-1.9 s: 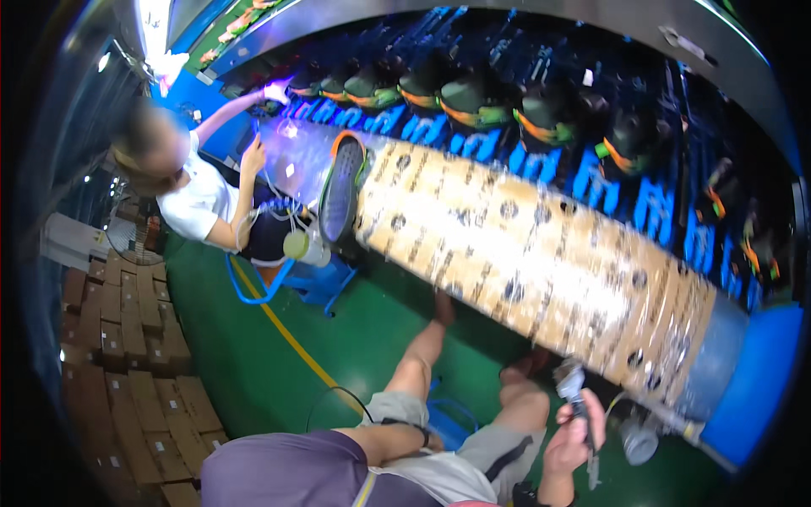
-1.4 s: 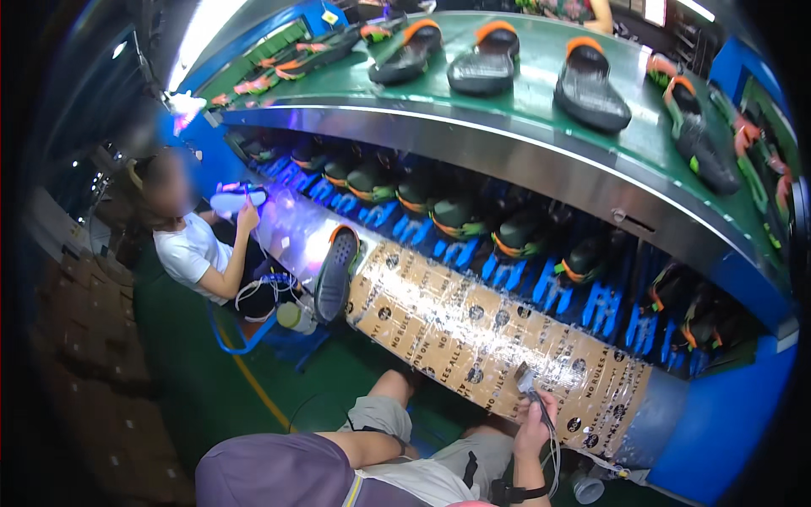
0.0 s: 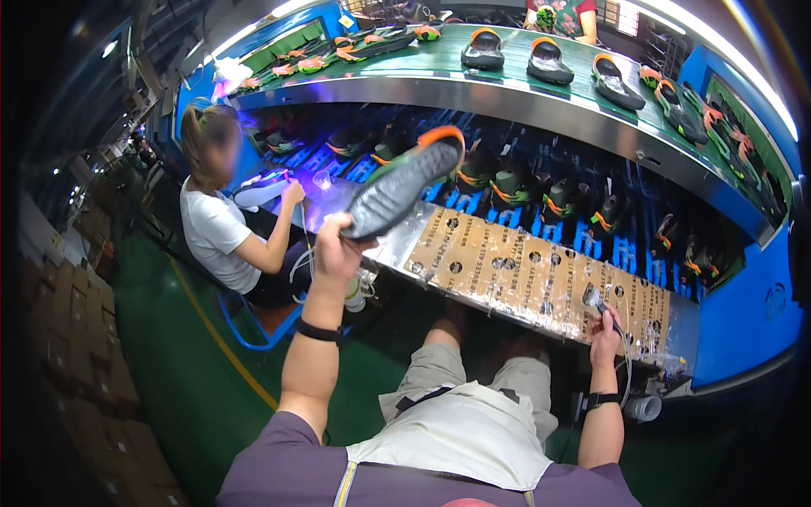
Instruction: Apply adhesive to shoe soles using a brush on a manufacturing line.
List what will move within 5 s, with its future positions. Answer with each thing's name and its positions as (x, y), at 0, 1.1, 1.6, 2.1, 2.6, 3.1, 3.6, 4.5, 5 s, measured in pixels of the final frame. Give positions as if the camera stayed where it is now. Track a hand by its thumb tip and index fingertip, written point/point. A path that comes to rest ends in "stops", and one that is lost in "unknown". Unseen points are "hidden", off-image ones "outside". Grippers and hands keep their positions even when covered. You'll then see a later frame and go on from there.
glue brush with feed tube: (601, 311) (597, 322) (599, 326) (594, 328) (599, 325) (599, 322) (596, 330) (505, 288) (489, 266)
black sole with orange heel: (403, 184) (425, 50) (440, 46) (440, 46) (440, 46) (440, 46) (440, 46) hidden hidden
black sole with orange heel: (378, 46) (378, 46) (375, 44) (392, 26) (404, 32) (408, 36) (408, 36) hidden hidden
black sole with orange heel: hidden hidden hidden hidden (337, 57) (329, 55) (338, 76) (446, 289) (464, 300)
left hand: (343, 215)/(362, 209) (399, 69)/(388, 75) (347, 68)/(331, 64) (364, 48)/(351, 41) (371, 32)/(365, 31) (306, 73)/(304, 68) (343, 83)/(339, 84) (420, 277)/(455, 272) (424, 280)/(471, 275)
right hand: (607, 312)/(605, 305) (603, 325)/(601, 318) (608, 332)/(602, 326) (605, 334)/(599, 329) (611, 330)/(602, 327) (608, 326)/(600, 323) (605, 339)/(604, 331) (504, 289)/(497, 283) (484, 267)/(478, 260)

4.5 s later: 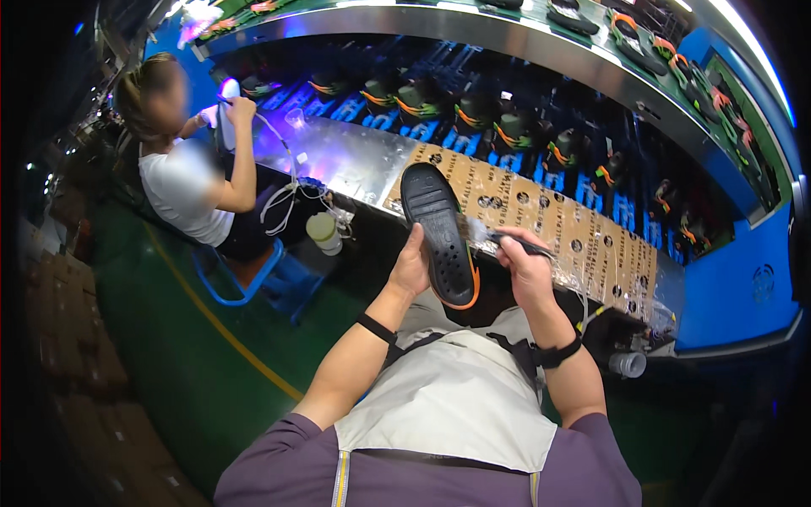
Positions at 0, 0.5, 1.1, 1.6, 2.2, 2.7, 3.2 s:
glue brush with feed tube: (504, 238) (489, 212) (478, 213) (503, 203) (484, 233) (460, 254) (466, 235)
black sole with orange heel: (440, 234) (459, 247) (461, 242) (462, 236) (451, 230) (425, 201) (415, 166)
left hand: (412, 220)/(450, 216) (416, 223)/(466, 221) (427, 219)/(465, 214) (423, 209)/(468, 208) (411, 202)/(458, 199) (390, 184)/(444, 181) (371, 152)/(435, 152)
right hand: (503, 239)/(496, 231) (484, 214)/(477, 205) (472, 215)/(470, 204) (494, 206)/(492, 192) (470, 242)/(461, 224) (456, 266)/(449, 248) (472, 242)/(468, 224)

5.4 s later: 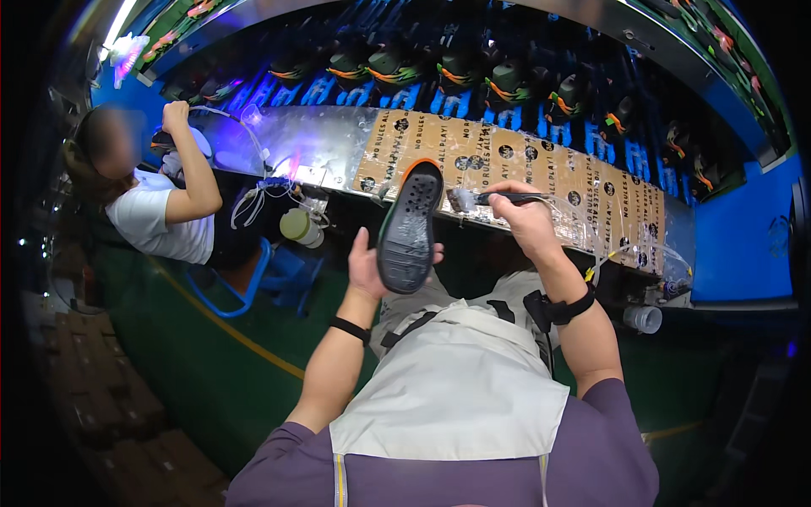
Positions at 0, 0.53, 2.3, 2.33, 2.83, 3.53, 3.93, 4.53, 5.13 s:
glue brush with feed tube: (494, 199) (459, 178) (433, 224) (444, 205) (443, 260) (463, 249) (488, 260) (512, 228) (485, 246)
black sole with orange heel: (411, 226) (440, 216) (412, 187) (412, 186) (388, 165) (406, 132) (469, 141) (457, 156) (448, 182)
left hand: (360, 224)/(421, 225) (408, 222)/(451, 211) (383, 205)/(429, 187) (382, 203)/(428, 185) (357, 191)/(422, 164) (341, 149)/(438, 132) (404, 123)/(455, 124) (413, 146)/(464, 144) (408, 183)/(456, 175)
right hand: (492, 200)/(486, 196) (443, 176)/(445, 167) (434, 229)/(423, 207) (437, 219)/(429, 195) (443, 268)/(427, 251) (470, 271)/(452, 246) (497, 284)/(472, 270) (516, 244)/(507, 222) (492, 262)/(474, 239)

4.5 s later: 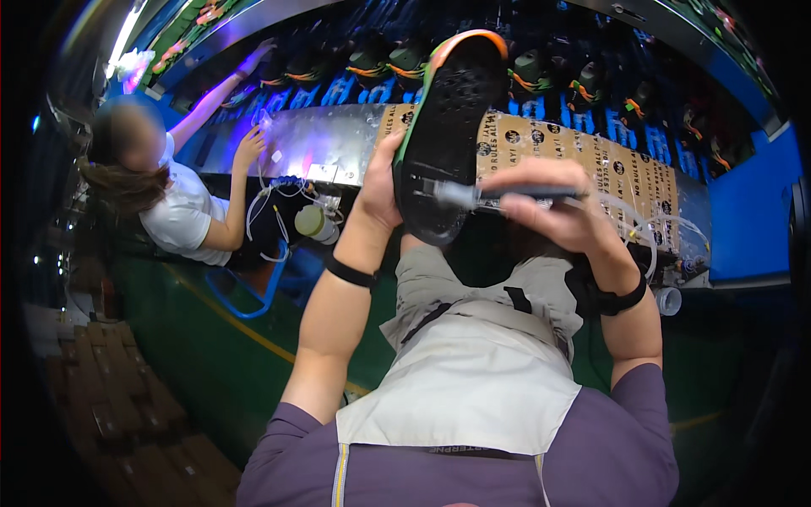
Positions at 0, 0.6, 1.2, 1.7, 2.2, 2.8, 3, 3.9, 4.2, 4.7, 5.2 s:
glue brush with feed tube: (497, 193) (476, 218) (513, 173) (517, 196) (504, 166) (505, 133) (503, 135) (538, 158) (536, 161) (533, 161) (529, 160)
black sole with orange heel: (446, 137) (441, 164) (433, 160) (424, 159) (452, 184) (464, 193) (448, 189) (340, 1) outside outside outside
left hand: (403, 129)/(452, 125) (403, 168)/(449, 157) (404, 173)/(438, 156) (402, 178)/(428, 158) (419, 194)/(450, 185) (431, 199)/(462, 189) (407, 188)/(447, 178) (268, 8)/outside outside outside outside
right hand: (502, 209)/(492, 187) (484, 234)/(463, 211) (506, 179)/(503, 168) (507, 199)/(504, 193) (499, 166)/(490, 163) (495, 135)/(494, 126) (499, 141)/(501, 122) (535, 162)/(539, 147) (532, 163)/(535, 147) (534, 166)/(535, 149) (531, 168)/(531, 152)

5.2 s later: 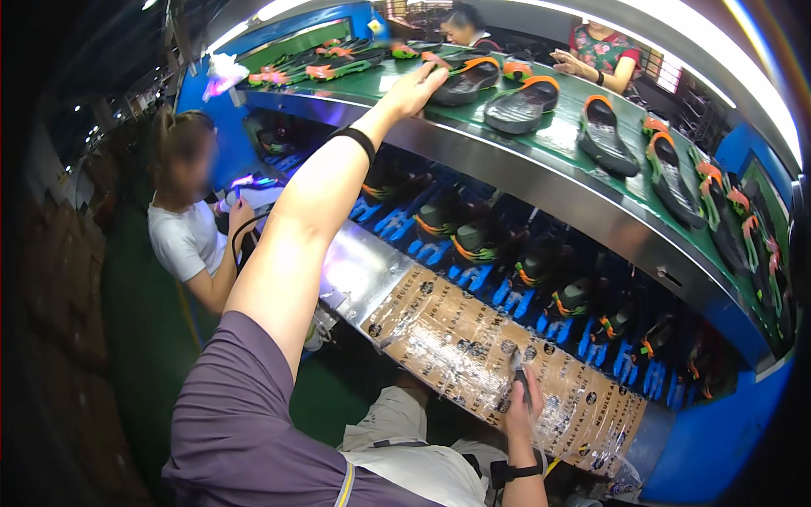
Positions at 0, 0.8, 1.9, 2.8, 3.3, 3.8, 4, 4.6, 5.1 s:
glue brush with feed tube: (521, 378) (522, 386) (539, 366) (451, 353) (430, 386) (421, 372) (437, 366) (407, 391) (392, 408)
black sole with orange heel: (340, 68) (325, 64) (375, 204) (415, 384) (411, 371) (413, 389) (410, 388) (381, 347) (349, 323)
left hand: (446, 72)/(438, 62) (322, 67)/(320, 63) (381, 197)/(388, 191) (389, 345)/(436, 348) (386, 338)/(430, 339) (384, 352)/(433, 351) (379, 344)/(430, 348) (348, 311)/(390, 306) (314, 284)/(386, 292)
right hand: (518, 386)/(526, 370) (522, 393)/(531, 378) (535, 366)/(532, 361) (443, 351)/(443, 342) (423, 390)/(426, 378) (411, 377)/(413, 359) (426, 372)/(428, 352) (400, 400)/(399, 385) (386, 423)/(381, 404)

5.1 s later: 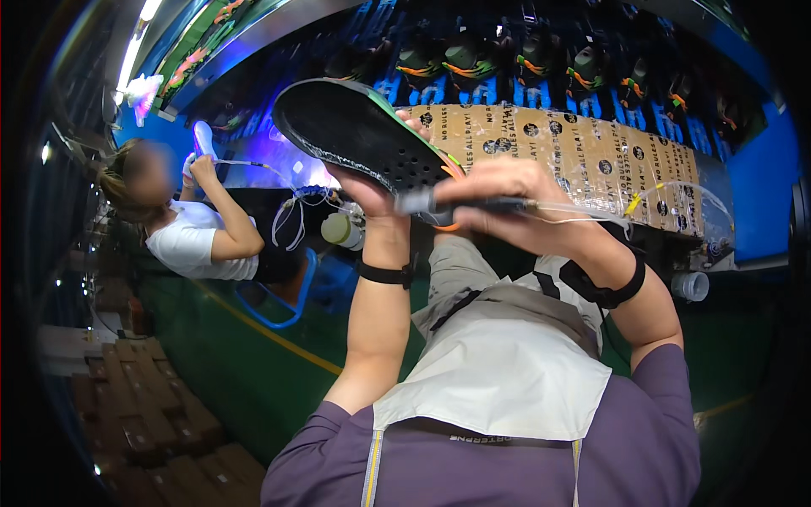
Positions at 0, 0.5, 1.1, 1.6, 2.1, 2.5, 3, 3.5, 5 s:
glue brush with feed tube: (459, 203) (484, 207) (493, 185) (520, 155) (515, 162) (484, 138) (474, 186) (475, 127) (468, 217)
black sole with orange heel: (367, 148) (386, 105) (490, 101) (410, 93) (443, 203) (470, 195) (462, 179) (459, 177) (383, 121)
left hand: (319, 147)/(388, 105) (306, 101)/(403, 60) (481, 37)/(501, 84) (350, 74)/(409, 59) (401, 208)/(457, 202) (443, 204)/(488, 192) (433, 187)/(470, 171) (436, 186)/(488, 171) (340, 144)/(424, 113)
right hand: (462, 227)/(444, 203) (482, 217)/(463, 198) (496, 206)/(471, 184) (522, 162)/(510, 149) (508, 162)/(505, 161) (471, 138)/(472, 133) (467, 194)/(462, 179) (468, 136)/(464, 117) (479, 231)/(450, 212)

